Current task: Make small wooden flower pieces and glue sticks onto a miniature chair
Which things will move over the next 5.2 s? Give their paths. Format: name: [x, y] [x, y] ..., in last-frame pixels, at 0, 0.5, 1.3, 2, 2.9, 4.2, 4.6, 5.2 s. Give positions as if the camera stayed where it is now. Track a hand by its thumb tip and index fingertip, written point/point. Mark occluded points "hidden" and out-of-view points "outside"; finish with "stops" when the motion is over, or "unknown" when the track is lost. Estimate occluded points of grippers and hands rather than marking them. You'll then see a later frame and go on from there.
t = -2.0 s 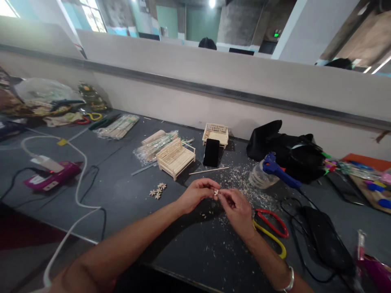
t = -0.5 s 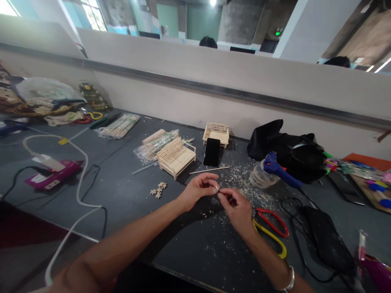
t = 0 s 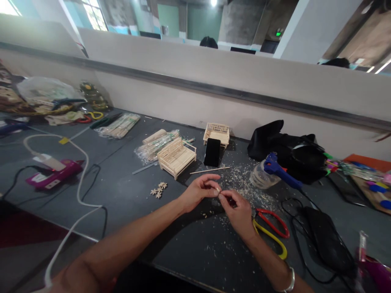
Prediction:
small wooden flower piece: [218, 190] [213, 185] [212, 180] stops
blue hot glue gun: [279, 169] [279, 169] [277, 169] [277, 177] [241, 191] hidden hidden [239, 191]
left hand: [221, 194]/[220, 179] [216, 186]/[215, 173] [214, 181]/[213, 167] [210, 183]/[213, 166] stops
right hand: [221, 194]/[218, 197] [226, 190]/[223, 193] [269, 170]/[289, 153] [269, 180]/[261, 180] [239, 197]/[234, 202] unknown

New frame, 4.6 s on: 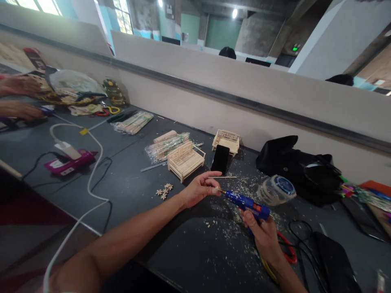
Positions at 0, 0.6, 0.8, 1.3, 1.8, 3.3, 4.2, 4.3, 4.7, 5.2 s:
blue hot glue gun: hidden [250, 205] [250, 205] [250, 205] [250, 205] [290, 195] [291, 191] stops
tiny cut wooden petal: hidden hidden hidden hidden hidden hidden hidden hidden [209, 221] [219, 211]

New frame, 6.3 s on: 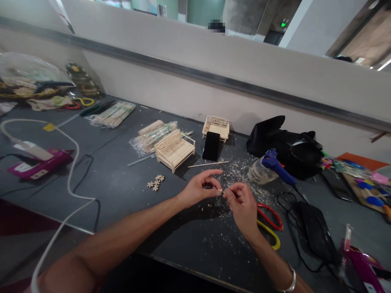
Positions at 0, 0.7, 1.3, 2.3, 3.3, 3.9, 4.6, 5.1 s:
small wooden flower piece: [220, 190] [221, 191] [220, 190] [219, 190] [219, 183] [216, 181] [213, 177] [211, 173]
blue hot glue gun: [277, 167] [277, 167] [277, 167] [277, 167] [277, 167] [277, 167] [273, 162] [249, 177]
left hand: [222, 194]/[223, 174] [223, 195]/[224, 174] [222, 192]/[222, 172] [222, 192]/[221, 173] [219, 187]/[220, 176] [218, 185]/[219, 175] [214, 179]/[214, 168] [211, 176]/[212, 162]
right hand: [226, 188]/[230, 192] [226, 189]/[228, 193] [227, 188]/[226, 189] [224, 190]/[221, 193] [225, 190]/[221, 188] [224, 190]/[220, 189] [261, 166]/[278, 156] [248, 182]/[239, 187]

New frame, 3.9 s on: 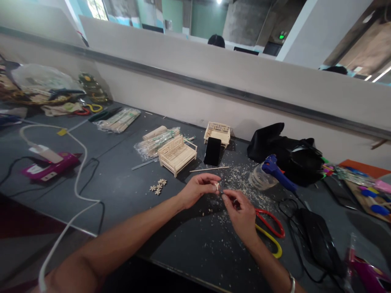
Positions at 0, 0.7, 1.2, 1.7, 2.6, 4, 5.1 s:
small wooden flower piece: [217, 186] [214, 181] [212, 178] stops
blue hot glue gun: [277, 173] [274, 167] [249, 182] [243, 185] [243, 186] [279, 168] [275, 170]
left hand: [219, 190]/[220, 180] [215, 184]/[215, 173] [213, 180]/[213, 167] stops
right hand: [225, 194]/[221, 194] [262, 171]/[278, 162] [248, 186]/[240, 192] [242, 189]/[239, 198] [241, 190]/[236, 197] [270, 170]/[277, 164] [205, 211]/[199, 212]

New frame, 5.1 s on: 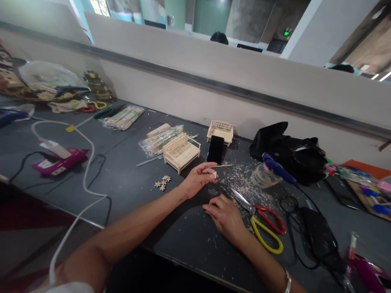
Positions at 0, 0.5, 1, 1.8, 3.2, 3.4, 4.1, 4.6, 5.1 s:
small wooden flower piece: [215, 176] [218, 179] [222, 187] [224, 193] stops
tiny cut wooden petal: [205, 210] [220, 199] [229, 191] [227, 196] [225, 195] [225, 195] hidden hidden hidden
left hand: [216, 177]/[217, 165] [218, 181]/[220, 169] [224, 191]/[225, 176] [225, 196]/[228, 181] stops
right hand: [208, 208]/[202, 208] [221, 197]/[220, 201] [231, 192]/[228, 190] [229, 194]/[231, 195] [229, 195]/[233, 201] [229, 195]/[233, 201] [228, 195]/[228, 194] [229, 193]/[226, 193] [228, 194]/[225, 197]

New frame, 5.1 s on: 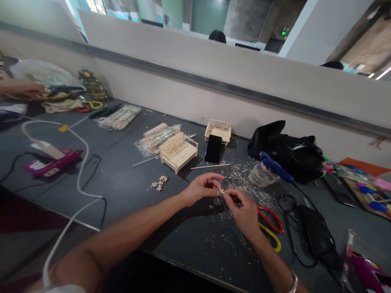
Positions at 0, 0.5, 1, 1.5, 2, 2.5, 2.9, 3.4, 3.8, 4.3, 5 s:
small wooden flower piece: [222, 191] [222, 193] [221, 193] [222, 192] [221, 192] [222, 190] [221, 190] [222, 192] [222, 194] [222, 193] [216, 178]
left hand: [223, 195]/[225, 180] [223, 196]/[225, 180] [223, 197]/[225, 180] [223, 197]/[225, 182] [223, 196]/[225, 182] [222, 193]/[223, 178] [223, 193]/[223, 178] [222, 196]/[224, 179] [223, 196]/[225, 180] [222, 196]/[225, 180] [216, 179]/[216, 170]

